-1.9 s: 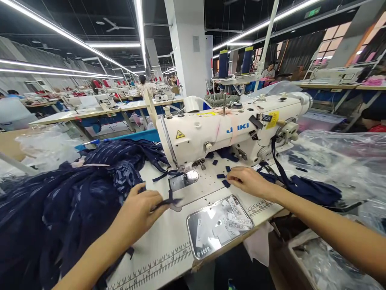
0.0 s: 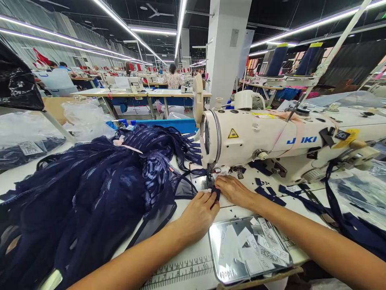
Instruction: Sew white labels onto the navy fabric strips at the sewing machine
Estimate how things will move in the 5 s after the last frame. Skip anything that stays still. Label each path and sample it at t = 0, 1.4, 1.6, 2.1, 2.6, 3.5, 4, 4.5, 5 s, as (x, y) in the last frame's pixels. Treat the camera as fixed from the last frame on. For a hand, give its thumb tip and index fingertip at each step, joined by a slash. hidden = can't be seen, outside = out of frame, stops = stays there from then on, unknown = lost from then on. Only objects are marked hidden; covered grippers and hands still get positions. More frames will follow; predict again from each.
navy fabric strip: (212, 192) (213, 190) (212, 193) (212, 186) (211, 183) (210, 182) (206, 180) stops
left hand: (212, 210)/(218, 204) (207, 210)/(217, 204) (206, 207)/(217, 201) (212, 201)/(216, 194) (212, 198)/(216, 193) (205, 196)/(215, 195) (204, 191)/(210, 187) (201, 197)/(211, 190) (196, 196)/(211, 189)
right hand: (218, 186)/(217, 191) (219, 192)/(217, 196) (221, 195)/(216, 195) (225, 186)/(212, 184) (226, 186)/(212, 181) (221, 185)/(212, 181) (220, 187)/(210, 188) stops

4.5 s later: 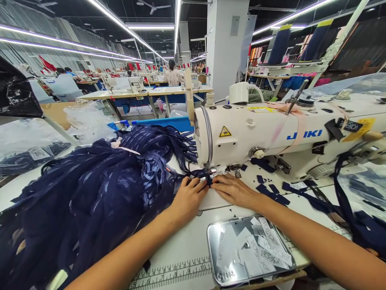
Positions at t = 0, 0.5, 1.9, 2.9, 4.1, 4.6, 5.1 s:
navy fabric strip: (206, 179) (205, 178) (198, 171) (192, 163) (186, 175) stops
left hand: (200, 196)/(210, 189) (194, 195)/(209, 188) (195, 181)/(202, 174) (198, 175)/(203, 174) unknown
right hand: (218, 189)/(210, 189) (218, 188)/(211, 188) (216, 177)/(212, 180) (213, 179)/(212, 177) (220, 176)/(220, 179) (222, 178)/(219, 182) (222, 180)/(219, 181)

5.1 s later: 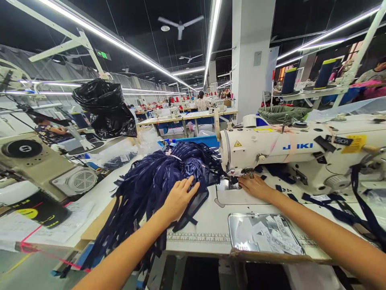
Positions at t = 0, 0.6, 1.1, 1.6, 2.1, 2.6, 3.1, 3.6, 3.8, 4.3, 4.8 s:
navy fabric strip: (191, 213) (191, 220) (219, 193) (228, 211) (232, 193) (232, 190) (234, 193) (235, 193) (236, 192) (235, 191) (233, 189)
left hand: (192, 192)/(201, 188) (211, 242)/(202, 248) (214, 185)/(210, 190) (222, 199)/(225, 206) (232, 187)/(230, 197) (227, 195)/(232, 198) (227, 200)/(235, 199) stops
right hand: (242, 183)/(240, 184) (196, 184)/(196, 176) (194, 164)/(195, 161) (245, 192)/(241, 191) (257, 176)/(254, 179) (252, 184)/(248, 184) (246, 186)/(245, 191) (243, 187)/(241, 188) (241, 188)/(241, 191) (236, 186)/(237, 189) (237, 186)/(236, 189)

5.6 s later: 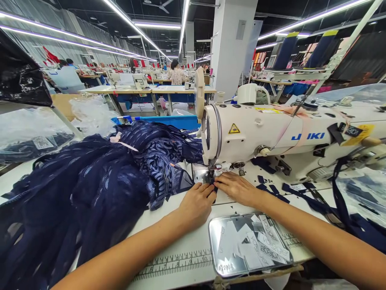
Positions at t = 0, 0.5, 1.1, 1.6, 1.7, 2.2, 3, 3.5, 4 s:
navy fabric strip: (212, 185) (215, 185) (215, 182) (216, 177) (216, 176) (212, 174) (213, 175) (213, 174) (209, 174)
left hand: (210, 201)/(216, 195) (213, 195)/(217, 191) (215, 190)/(217, 188) (213, 190)/(219, 185) (209, 190)/(218, 187) (206, 189)/(213, 185) (198, 191)/(212, 185) (199, 190)/(211, 184) (195, 181)/(209, 179)
right hand: (221, 187)/(215, 187) (222, 183)/(213, 182) (223, 181)/(213, 179) (222, 180)/(212, 177) (221, 181)/(213, 177) (220, 183)/(212, 184) (220, 186)/(214, 186) (218, 186)/(213, 184) (217, 175)/(213, 176)

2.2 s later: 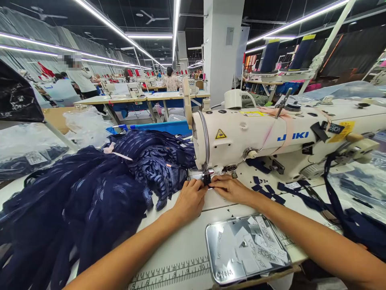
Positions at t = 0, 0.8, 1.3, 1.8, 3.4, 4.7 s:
navy fabric strip: (206, 180) (207, 180) (206, 179) (203, 179) (189, 161) (187, 172)
left hand: (202, 194)/(209, 190) (195, 197)/(208, 189) (195, 195)/(208, 189) (191, 187)/(206, 183) (197, 179)/(202, 176) unknown
right hand: (216, 187)/(208, 188) (215, 190)/(210, 191) (214, 191)/(209, 189) (213, 179)/(209, 180) (212, 181)/(211, 182) (186, 222)/(181, 213)

